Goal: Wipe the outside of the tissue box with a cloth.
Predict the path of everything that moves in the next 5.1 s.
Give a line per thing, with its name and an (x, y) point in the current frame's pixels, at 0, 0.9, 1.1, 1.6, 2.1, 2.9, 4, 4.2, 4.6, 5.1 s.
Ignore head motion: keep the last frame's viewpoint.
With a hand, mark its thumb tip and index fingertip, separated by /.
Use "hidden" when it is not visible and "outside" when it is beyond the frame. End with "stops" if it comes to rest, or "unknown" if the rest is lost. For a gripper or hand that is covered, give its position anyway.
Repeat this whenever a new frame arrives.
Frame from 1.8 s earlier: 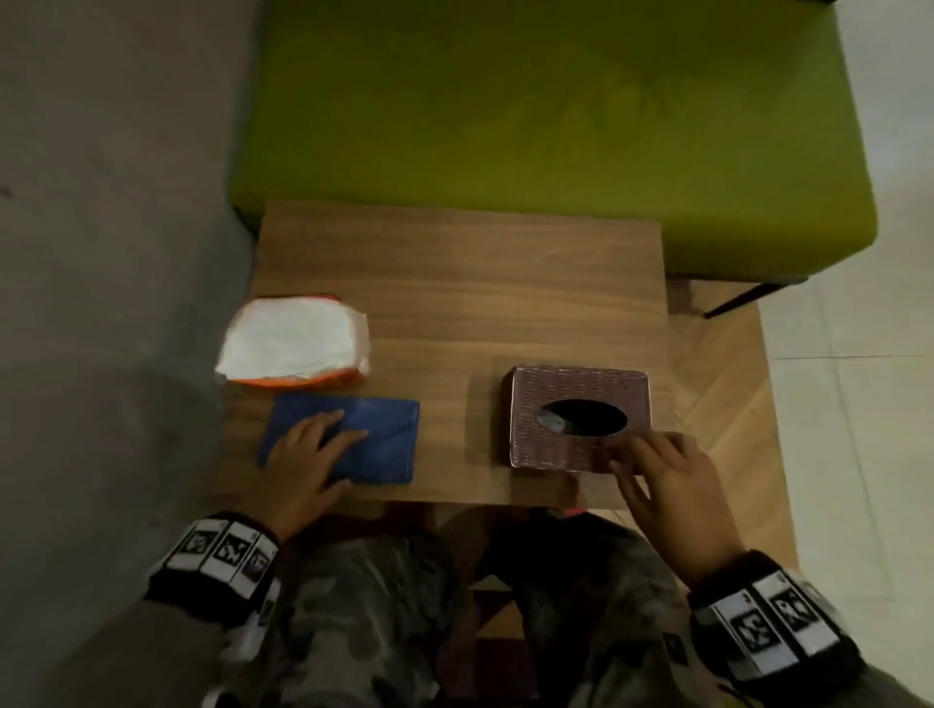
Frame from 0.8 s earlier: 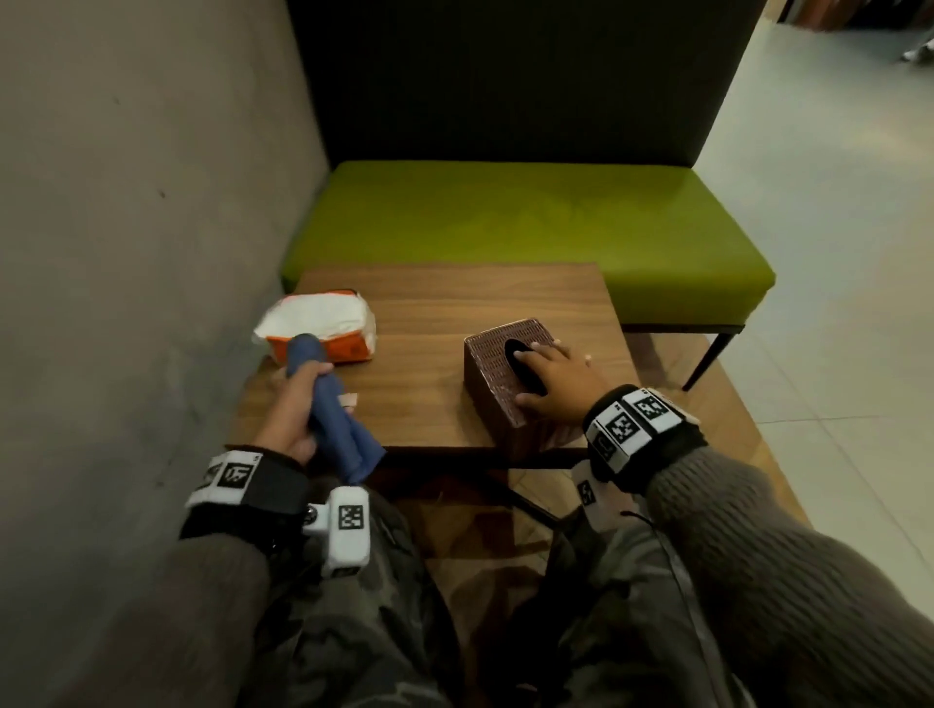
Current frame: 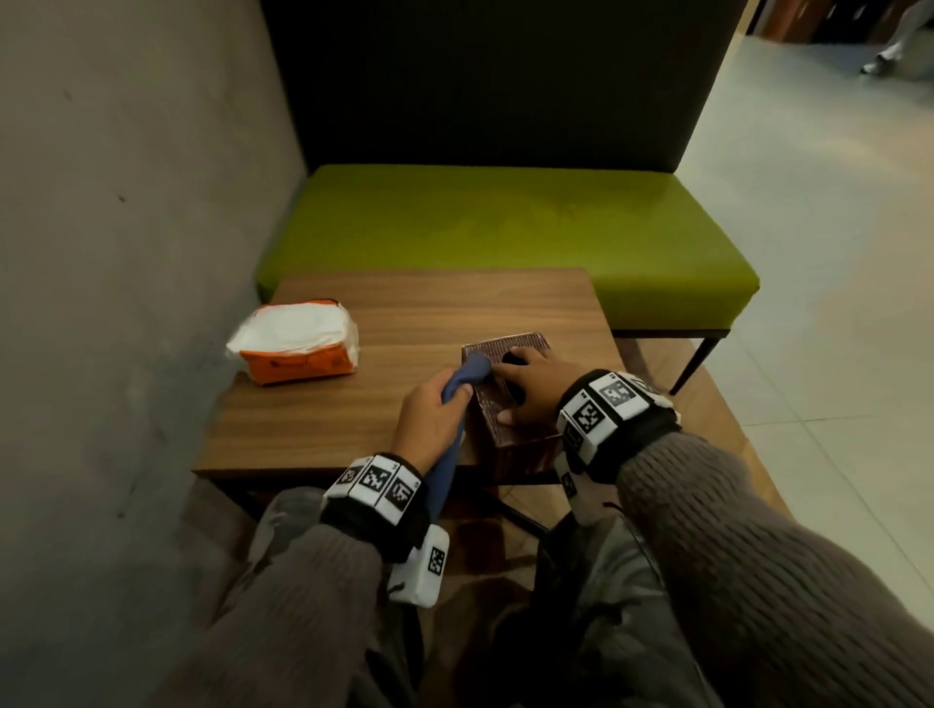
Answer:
blue cloth: (455, 416) (447, 414) (461, 412) (473, 407) (472, 427) (445, 400) (442, 411) (441, 448) (449, 467) (452, 458)
brown woven tissue box: (514, 397) (513, 397) (511, 397) (515, 397) (512, 398) (517, 422) (509, 412) stops
left hand: (464, 385)/(472, 379) (454, 383)/(467, 381) (465, 392)/(480, 388) (476, 414)/(487, 377) (474, 435)/(491, 397) (442, 408)/(460, 394) (446, 395)/(448, 388) (451, 423)/(454, 421) (457, 447)/(459, 450) (457, 446)/(460, 442)
right hand: (498, 417)/(486, 362) (498, 415)/(489, 358) (497, 415)/(490, 360) (497, 411)/(490, 358) (498, 411)/(490, 359) (502, 424)/(484, 365) (479, 409)/(484, 362) (478, 408)/(485, 361) stops

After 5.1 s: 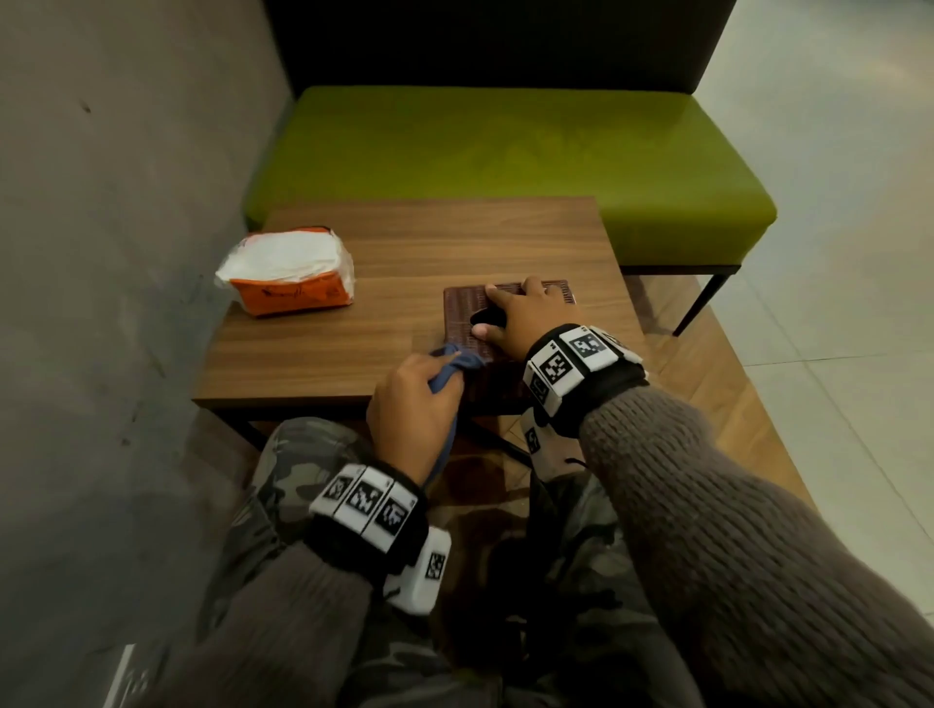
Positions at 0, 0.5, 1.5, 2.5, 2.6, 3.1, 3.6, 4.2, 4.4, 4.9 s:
blue cloth: (451, 382) (427, 329) (436, 349) (394, 376) (405, 376) (440, 400) (452, 426) (455, 404) (459, 453) (491, 390)
brown woven tissue box: (505, 336) (494, 359) (489, 353) (488, 361) (487, 357) (483, 355) (485, 349) (484, 345) (476, 344) (475, 345)
left hand: (456, 369)/(459, 366) (432, 318)/(426, 338) (443, 335)/(447, 343) (416, 342)/(408, 365) (418, 335)/(414, 358) (446, 380)/(450, 373) (457, 406)/(464, 387) (458, 396)/(462, 379) (463, 425)/(465, 430) (507, 412)/(512, 382)
right hand: (475, 327)/(492, 287) (482, 366)/(476, 299) (471, 352)/(484, 299) (474, 362)/(473, 310) (470, 358)/(471, 307) (470, 358)/(471, 305) (468, 353)/(471, 300) (463, 349)/(471, 298) (454, 345)/(474, 299) (487, 352)/(493, 314)

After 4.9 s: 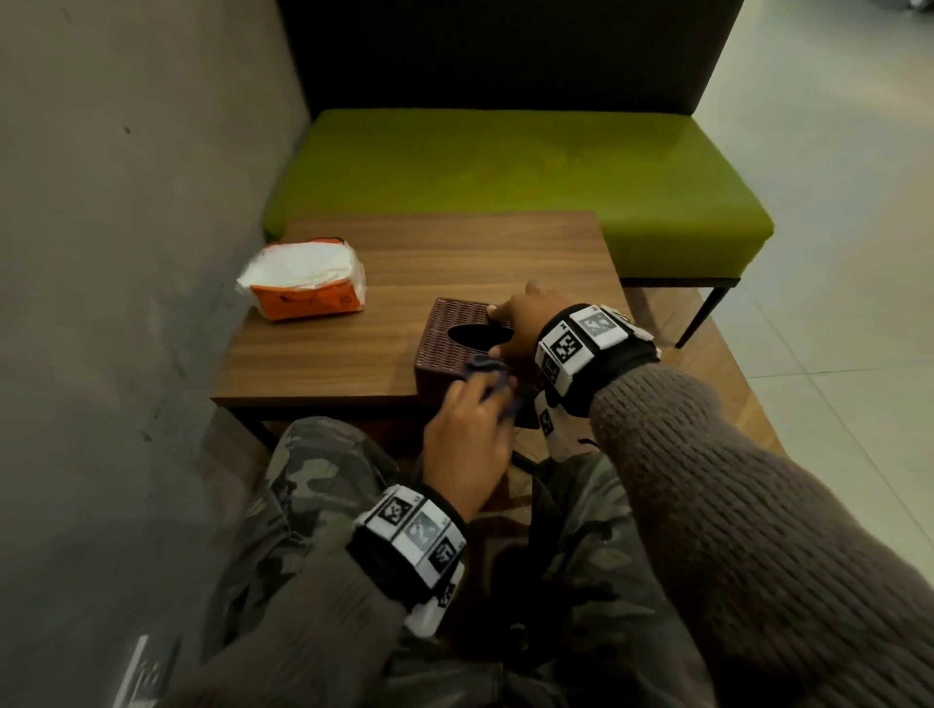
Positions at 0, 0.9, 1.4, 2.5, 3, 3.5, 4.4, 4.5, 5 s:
blue cloth: (493, 387) (435, 396) (398, 327) (458, 372) (488, 370) (479, 391) (454, 373) (451, 367) (459, 343)
left hand: (508, 407)/(513, 380) (428, 361)/(413, 330) (412, 332)/(384, 310) (451, 385)/(465, 357) (487, 385)/(488, 369) (473, 414)/(487, 383) (460, 390)/(454, 377) (463, 378)/(456, 361) (467, 359)/(468, 333)
right hand: (490, 352)/(496, 318) (451, 407)/(450, 382) (492, 363)/(523, 332) (494, 328)/(492, 291) (495, 326)/(488, 291) (495, 323)/(485, 288) (503, 299)/(517, 262) (509, 319)/(544, 291) (494, 332)/(512, 299)

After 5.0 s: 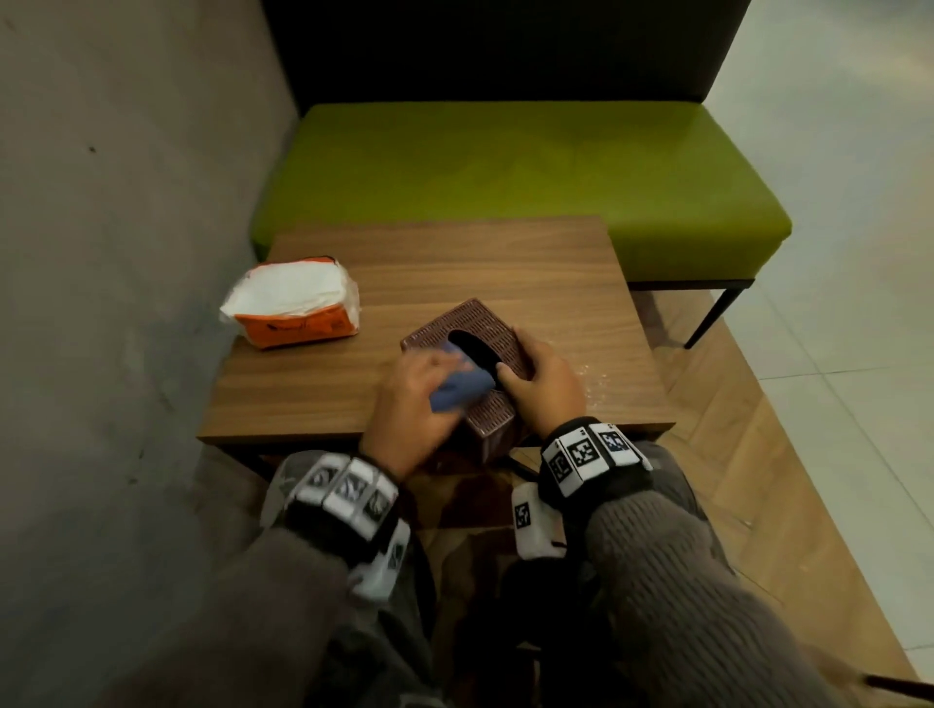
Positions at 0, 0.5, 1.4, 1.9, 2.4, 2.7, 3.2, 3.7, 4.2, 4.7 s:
blue cloth: (460, 382) (480, 404) (443, 362) (416, 355) (426, 388) (438, 345) (428, 367) (476, 400) (452, 381) (425, 352)
brown woven tissue box: (476, 368) (468, 363) (474, 369) (470, 369) (473, 369) (480, 367) (478, 368) (475, 351) (494, 355) (476, 366)
left hand: (469, 401)/(470, 370) (500, 429)/(496, 384) (451, 363)/(448, 347) (424, 349)/(418, 337) (437, 391)/(441, 365) (448, 339)/(442, 328) (440, 374)/(440, 352) (484, 405)/(477, 375) (455, 401)/(465, 365) (434, 370)/(441, 346)
right hand: (497, 366)/(516, 326) (492, 357)/(505, 321) (492, 357)/(499, 317) (484, 354)/(494, 312) (485, 416)/(514, 317) (484, 410)/(513, 313) (484, 434)/(556, 327) (474, 415)/(552, 357) (457, 444)/(463, 426) (484, 417)/(533, 323)

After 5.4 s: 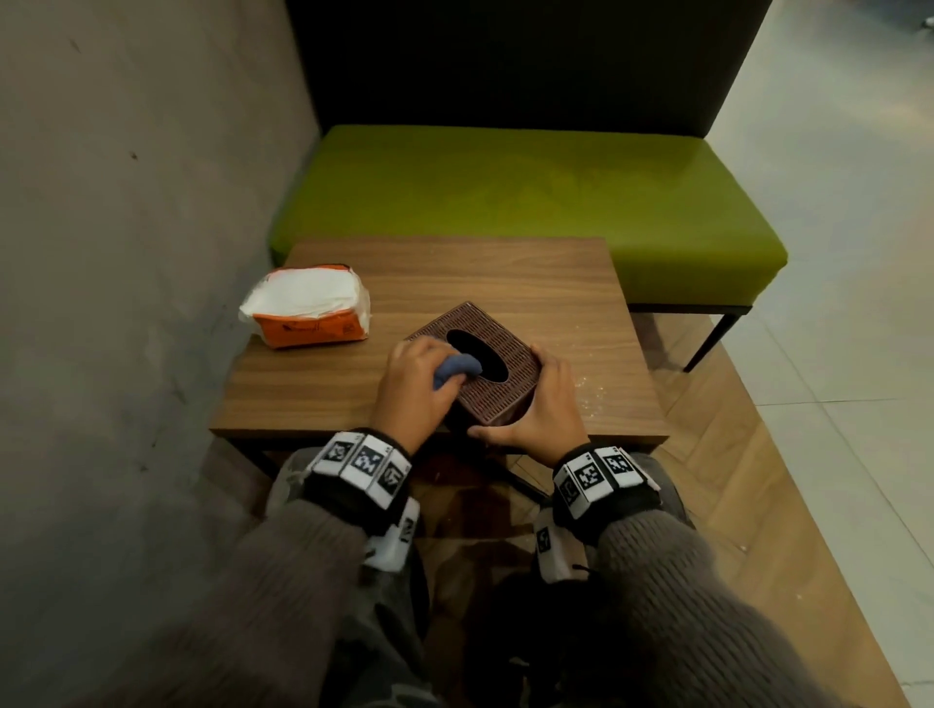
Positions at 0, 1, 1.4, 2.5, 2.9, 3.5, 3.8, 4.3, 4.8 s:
blue cloth: (455, 368) (514, 368) (417, 322) (454, 356) (477, 372) (492, 368) (479, 380) (482, 400) (477, 401)
brown woven tissue box: (476, 368) (469, 357) (480, 362) (482, 368) (486, 370) (484, 373) (485, 383) (494, 383) (492, 381)
left hand: (460, 379)/(466, 361) (534, 377)/(542, 353) (420, 326)/(414, 323) (454, 364)/(464, 349) (474, 375)/(483, 361) (497, 374)/(491, 366) (482, 392)/(471, 379) (512, 388)/(494, 388) (498, 410)/(500, 398)
right hand: (472, 430)/(535, 347) (481, 428)/(533, 360) (480, 428)/(538, 352) (482, 429)/(536, 346) (490, 429)/(537, 346) (454, 432)/(520, 337) (483, 417)/(512, 328) (485, 443)/(503, 327) (499, 443)/(484, 325)

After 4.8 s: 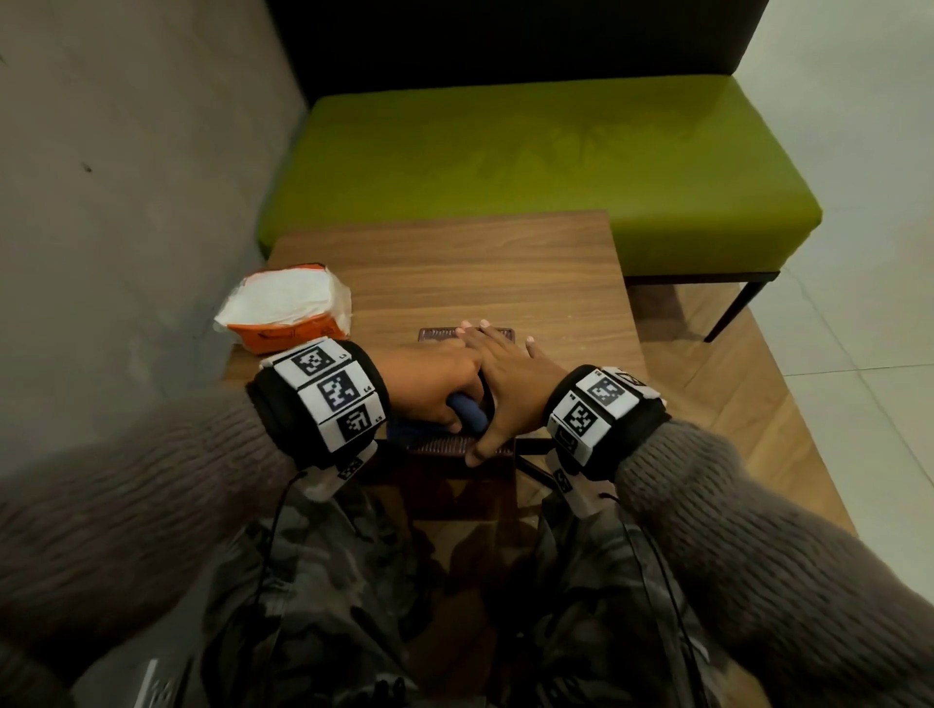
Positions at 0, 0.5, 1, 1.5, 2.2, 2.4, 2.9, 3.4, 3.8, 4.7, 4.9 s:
blue cloth: (445, 418) (454, 392) (451, 390) (434, 383) (429, 378) (435, 352) (458, 367) (463, 323) (330, 364) (385, 355) (379, 360)
brown woven tissue box: (464, 393) (464, 381) (459, 382) (448, 379) (441, 378) (455, 375) (458, 367) (452, 366) (462, 361) (460, 367) (441, 369)
left hand: (465, 428)/(471, 412) (460, 393)/(484, 390) (448, 383)/(478, 383) (428, 366)/(452, 376) (408, 369)/(431, 373) (416, 342)/(431, 354) (444, 367)/(461, 356) (449, 330)/(466, 319) (305, 335)/(324, 337) (445, 343)/(364, 308) (442, 397)/(349, 278)
right hand: (469, 461)/(457, 330) (491, 434)/(453, 338) (488, 434)/(453, 335) (509, 410)/(455, 324) (484, 435)/(441, 315) (503, 423)/(452, 302) (460, 443)/(481, 315) (464, 426)/(477, 319) (457, 407)/(513, 317) (415, 450)/(547, 358) (405, 480)/(544, 364)

